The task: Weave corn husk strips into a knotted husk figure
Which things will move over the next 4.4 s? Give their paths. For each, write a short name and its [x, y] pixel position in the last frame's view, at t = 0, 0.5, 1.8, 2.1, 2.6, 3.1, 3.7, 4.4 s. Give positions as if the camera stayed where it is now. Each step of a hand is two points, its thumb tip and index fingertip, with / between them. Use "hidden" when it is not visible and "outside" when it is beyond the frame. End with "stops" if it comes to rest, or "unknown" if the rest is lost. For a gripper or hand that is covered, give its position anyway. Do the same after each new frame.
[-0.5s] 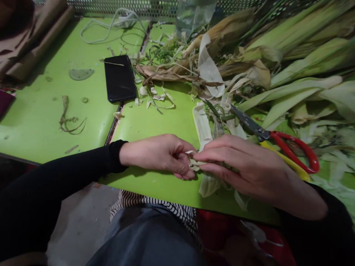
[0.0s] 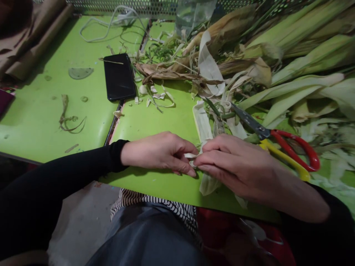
pale knotted corn husk figure: [192, 160] [193, 158] [194, 153] [202, 118] [212, 122] [206, 121] [198, 132] [209, 127]
left hand: [200, 176]/[195, 171] [197, 167]/[197, 170] [203, 163]/[204, 162] [207, 124]/[217, 121] [204, 136]/[217, 119] [200, 128]/[212, 123] [207, 132]/[214, 135] [207, 135]/[217, 122]
right hand: [202, 163]/[196, 165] [203, 162]/[197, 164] [206, 155]/[201, 161] [200, 144]/[198, 147] [203, 133]/[203, 139] [199, 140]/[203, 141] [206, 140]/[199, 131] [192, 147]/[196, 152]

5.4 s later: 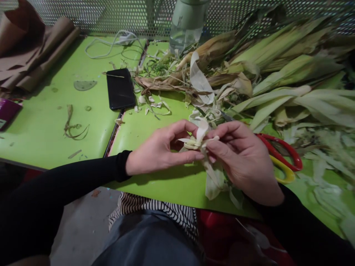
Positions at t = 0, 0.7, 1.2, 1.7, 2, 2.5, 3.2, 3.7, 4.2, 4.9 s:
pale knotted corn husk figure: [198, 143] [201, 151] [198, 155] [201, 165] [203, 162] [201, 155] [199, 142] [193, 150] [199, 144] [201, 138]
left hand: [204, 157]/[198, 140] [199, 159]/[198, 155] [207, 167]/[198, 160] [208, 172]/[193, 179] [205, 171]/[206, 175] [206, 165]/[210, 167] [210, 155]/[199, 144] [208, 159]/[198, 147] [198, 153]/[193, 140] [201, 145]/[201, 139]
right hand: [205, 138]/[213, 137] [204, 142]/[204, 142] [197, 143]/[198, 149] [198, 145]/[200, 151] [196, 142]/[200, 144] [207, 147]/[212, 156] [197, 158]/[201, 164] [205, 168]/[216, 182] [193, 161]/[200, 164] [211, 150]/[206, 161]

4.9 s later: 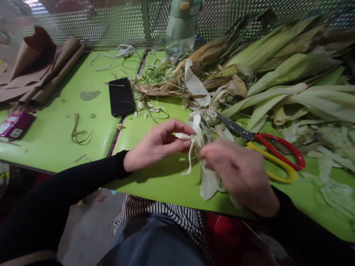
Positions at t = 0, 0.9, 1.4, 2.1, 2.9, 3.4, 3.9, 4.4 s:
pale knotted corn husk figure: [194, 139] [197, 146] [189, 159] [194, 154] [197, 139] [194, 149] [196, 149] [189, 139]
left hand: [194, 145]/[194, 139] [200, 150]/[202, 141] [194, 168]/[193, 159] [195, 164]/[202, 152] [187, 151]/[203, 143] [192, 154]/[200, 146] [190, 154]/[204, 126] [186, 140]/[191, 95]
right hand: [203, 149]/[200, 161] [206, 142]/[205, 159] [199, 165]/[210, 179] [196, 152]/[199, 162] [199, 166]/[203, 160] [194, 159]/[198, 173] [189, 165]/[193, 175] [192, 139]/[194, 136]

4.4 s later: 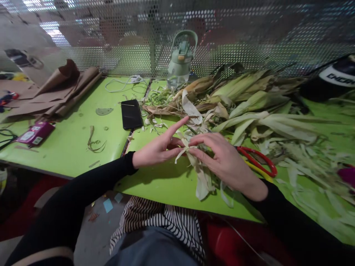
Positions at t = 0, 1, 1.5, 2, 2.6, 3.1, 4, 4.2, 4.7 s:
pale knotted corn husk figure: [187, 149] [192, 146] [195, 151] [194, 152] [192, 149] [187, 144] [186, 150] [185, 156] [188, 158]
left hand: [185, 149]/[188, 117] [187, 148]/[182, 149] [185, 159]/[184, 166] [193, 157]/[191, 155] [194, 150]/[184, 147] [191, 143]/[186, 141] [193, 153]/[185, 152] [189, 161]/[188, 158] [191, 155]/[190, 159]
right hand: [189, 148]/[191, 147] [189, 150]/[190, 153] [191, 154]/[199, 168] [194, 152]/[190, 151] [195, 142]/[196, 149] [199, 133]/[195, 142] [190, 150]/[191, 154] [188, 153]/[200, 166] [187, 148]/[185, 149]

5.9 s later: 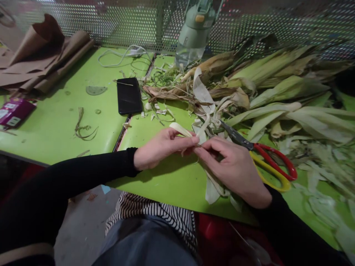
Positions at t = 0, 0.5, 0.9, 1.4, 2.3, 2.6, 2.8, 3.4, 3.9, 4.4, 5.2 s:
pale knotted corn husk figure: [196, 138] [190, 130] [197, 137] [194, 136] [198, 144] [200, 147] [203, 153] [199, 131] [195, 124] [209, 125] [194, 128]
left hand: [203, 138]/[193, 147] [190, 124]/[193, 132] [202, 141]/[202, 133] [200, 138]/[194, 133] [196, 139]/[201, 143] [208, 151]/[205, 148] [210, 161]/[204, 154] [198, 133]/[205, 132] [194, 127]/[195, 123] [191, 141]/[219, 120] [198, 131]/[192, 125]
right hand: [194, 148]/[198, 157] [207, 139]/[211, 137] [191, 147]/[195, 158] [191, 150]/[194, 162] [202, 136]/[202, 140] [201, 137]/[203, 138] [205, 140]/[209, 137] [232, 120]/[221, 117] [215, 133]/[216, 132] [214, 135]/[198, 135] [194, 147]/[193, 148]

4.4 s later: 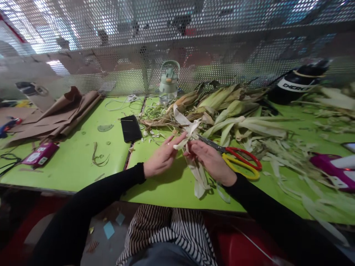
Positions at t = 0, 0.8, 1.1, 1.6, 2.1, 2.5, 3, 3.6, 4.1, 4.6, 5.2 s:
pale knotted corn husk figure: [186, 140] [179, 144] [180, 152] [182, 153] [182, 157] [182, 154] [183, 154] [185, 154] [187, 156] [184, 157] [184, 155]
left hand: [178, 152]/[191, 136] [181, 144]/[177, 142] [183, 155]/[181, 151] [179, 153]/[180, 152] [182, 157]/[181, 153] [182, 159]/[184, 153] [187, 151]/[184, 156] [191, 162]/[186, 152] [190, 158]/[187, 155] [190, 166]/[185, 157] [189, 158]/[185, 156]
right hand: [190, 145]/[183, 148] [182, 156]/[182, 158] [186, 156]/[181, 153] [189, 156]/[186, 154] [187, 162]/[183, 159] [185, 158]/[186, 159] [184, 156]/[187, 154] [189, 153]/[190, 152] [188, 156]/[190, 153] [185, 154]/[188, 154] [188, 156]/[188, 155]

